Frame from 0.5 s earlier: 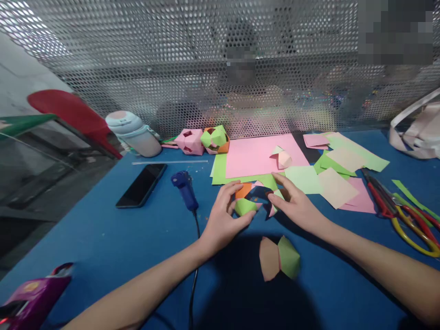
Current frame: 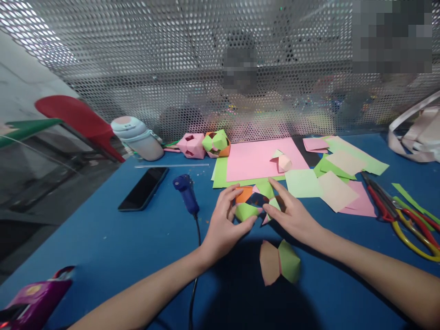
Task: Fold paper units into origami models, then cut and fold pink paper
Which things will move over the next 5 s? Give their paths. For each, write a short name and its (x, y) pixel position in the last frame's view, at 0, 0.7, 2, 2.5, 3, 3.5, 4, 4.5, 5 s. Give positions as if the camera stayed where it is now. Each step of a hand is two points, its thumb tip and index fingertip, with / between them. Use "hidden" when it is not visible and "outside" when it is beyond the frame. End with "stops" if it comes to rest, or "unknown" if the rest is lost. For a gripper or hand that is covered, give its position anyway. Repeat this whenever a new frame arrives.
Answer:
left hand: (254, 215)/(244, 193) (256, 219)/(248, 194) (251, 220)/(253, 194) (253, 222)/(255, 195) (255, 220)/(256, 195) (261, 224)/(252, 194) (260, 219)/(251, 193) (258, 219)/(249, 192) (253, 212)/(250, 190)
right hand: (266, 204)/(267, 176) (266, 206)/(263, 180) (271, 211)/(263, 181) (271, 210)/(263, 181) (267, 208)/(264, 183) (263, 212)/(264, 185) (262, 227)/(261, 181) (261, 227)/(257, 190) (258, 219)/(255, 188)

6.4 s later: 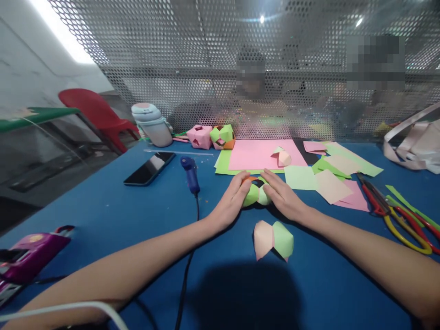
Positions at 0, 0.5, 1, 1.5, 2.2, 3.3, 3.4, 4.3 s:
green, orange and pink origami ring: (256, 192) (255, 194) (257, 193) (257, 194) (259, 195) (257, 184) stops
peach and green folded paper piece: (281, 157) (281, 157) (281, 157) (281, 157) (281, 157) (281, 157) (280, 157) (293, 154)
left hand: (249, 180)/(251, 174) (251, 207)/(244, 170) (247, 205)/(253, 176) (248, 205)/(252, 177) (252, 198)/(254, 176) (243, 173)/(247, 171) (240, 170)/(243, 169) (281, 268)/(295, 230)
right hand: (262, 187)/(257, 173) (261, 215)/(264, 167) (265, 205)/(263, 172) (265, 205)/(262, 172) (266, 207)/(263, 173) (276, 168)/(270, 179) (281, 162)/(281, 169) (293, 150)/(292, 151)

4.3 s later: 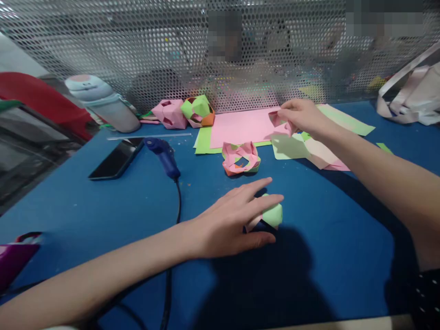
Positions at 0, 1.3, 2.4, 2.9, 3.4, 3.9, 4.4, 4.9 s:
peach and green folded paper piece: (266, 214) (252, 208) (248, 200) (249, 198) (248, 199) (254, 201) stops
peach and green folded paper piece: (281, 122) (294, 201) (289, 200) (286, 198) (292, 195) (295, 184) (285, 190) (283, 193)
left hand: (270, 238)/(282, 200) (248, 185)/(252, 179) (251, 217)/(265, 195) (257, 213)/(262, 182) (258, 214)/(262, 182) (262, 210)/(270, 177) (266, 209)/(273, 172) (266, 209)/(272, 175)
right hand: (279, 116)/(278, 117) (303, 227)/(282, 183) (292, 220)/(274, 191) (282, 204)/(276, 179) (290, 191)/(281, 172) (297, 172)/(289, 164) (288, 180)/(279, 165) (282, 182)/(272, 170)

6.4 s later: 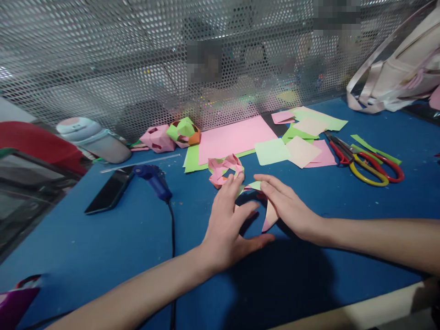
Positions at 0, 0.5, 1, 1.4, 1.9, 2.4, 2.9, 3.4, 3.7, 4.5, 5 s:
peach and green folded paper piece: (241, 202) (240, 203) (235, 202) (235, 203) (235, 202) (235, 206) (229, 206) (229, 205) (229, 206) (235, 201) (233, 210)
peach and green folded paper piece: (265, 201) (262, 199) (257, 197) (257, 197) (256, 196) (256, 195) (256, 193) (254, 194) (253, 194) (255, 198) (250, 203)
left hand: (269, 232)/(260, 208) (255, 213)/(256, 216) (246, 205)/(244, 214) (247, 205)/(245, 215) (246, 204)/(246, 213) (240, 222)/(247, 193) (235, 215)/(247, 192) (238, 214)/(247, 200) (235, 211)/(236, 212) (238, 210)/(242, 215) (233, 217)/(235, 223)
right hand: (260, 181)/(252, 177) (267, 182)/(250, 177) (257, 225)/(246, 181) (257, 223)/(250, 175) (257, 219)/(249, 181) (259, 209)/(250, 178) (261, 202)/(251, 176) (258, 208)/(248, 179) (258, 210)/(248, 178) (260, 211)/(248, 181) (255, 219)/(242, 184)

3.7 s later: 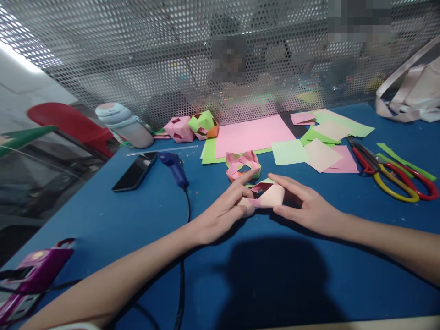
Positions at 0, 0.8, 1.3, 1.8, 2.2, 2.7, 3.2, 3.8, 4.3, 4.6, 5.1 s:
peach and green folded paper piece: (246, 201) (252, 197) (250, 205) (248, 205) (247, 204) (247, 206) (250, 208) (250, 202) (253, 204) (256, 206) (250, 210)
peach and green folded paper piece: (271, 192) (273, 196) (269, 200) (269, 196) (271, 194) (270, 196) (268, 201) (269, 197) (269, 195) (270, 197) (269, 206)
left hand: (252, 206)/(253, 208) (254, 205)/(258, 211) (249, 212)/(251, 218) (256, 218)/(260, 200) (247, 216)/(261, 191) (248, 218)/(261, 194) (253, 213)/(261, 179) (253, 209)/(254, 171) (254, 212)/(261, 173) (259, 214)/(262, 172) (249, 208)/(253, 182)
right hand: (275, 209)/(267, 175) (277, 209)/(267, 178) (272, 217)/(262, 181) (273, 211)/(266, 179) (275, 207)/(268, 177) (273, 210)/(265, 180) (267, 213)/(265, 183) (266, 207)/(269, 177) (267, 207)/(266, 177) (265, 209)/(263, 176) (274, 211)/(266, 180)

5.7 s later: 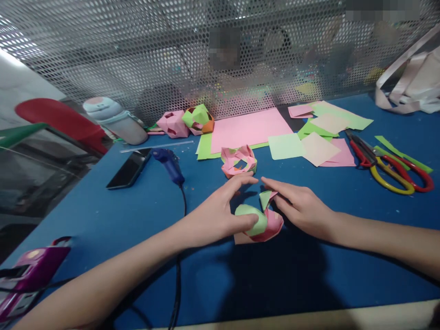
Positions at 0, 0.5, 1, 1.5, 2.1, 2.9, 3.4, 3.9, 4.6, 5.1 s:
peach and green folded paper piece: (250, 223) (249, 224) (253, 221) (253, 218) (249, 216) (244, 200) (235, 195) (237, 196) (235, 198) (236, 190)
peach and green folded paper piece: (269, 208) (268, 205) (270, 196) (275, 193) (329, 301) (269, 221) (260, 201) (260, 201) (280, 187) (268, 181)
left hand: (253, 217)/(260, 183) (255, 237)/(258, 186) (250, 226)/(259, 221) (248, 213)/(263, 204) (252, 215)/(261, 200) (250, 189)/(255, 189) (235, 177)/(244, 180) (238, 188)/(243, 180) (232, 183)/(237, 186) (225, 185)/(232, 180)
right hand: (275, 196)/(258, 179) (274, 192)/(261, 188) (276, 185)/(269, 187) (279, 183)/(284, 186) (301, 252)/(284, 262) (262, 205)/(261, 210) (258, 196)/(262, 198) (254, 203)/(259, 202) (272, 173)/(275, 174) (273, 178)/(275, 180)

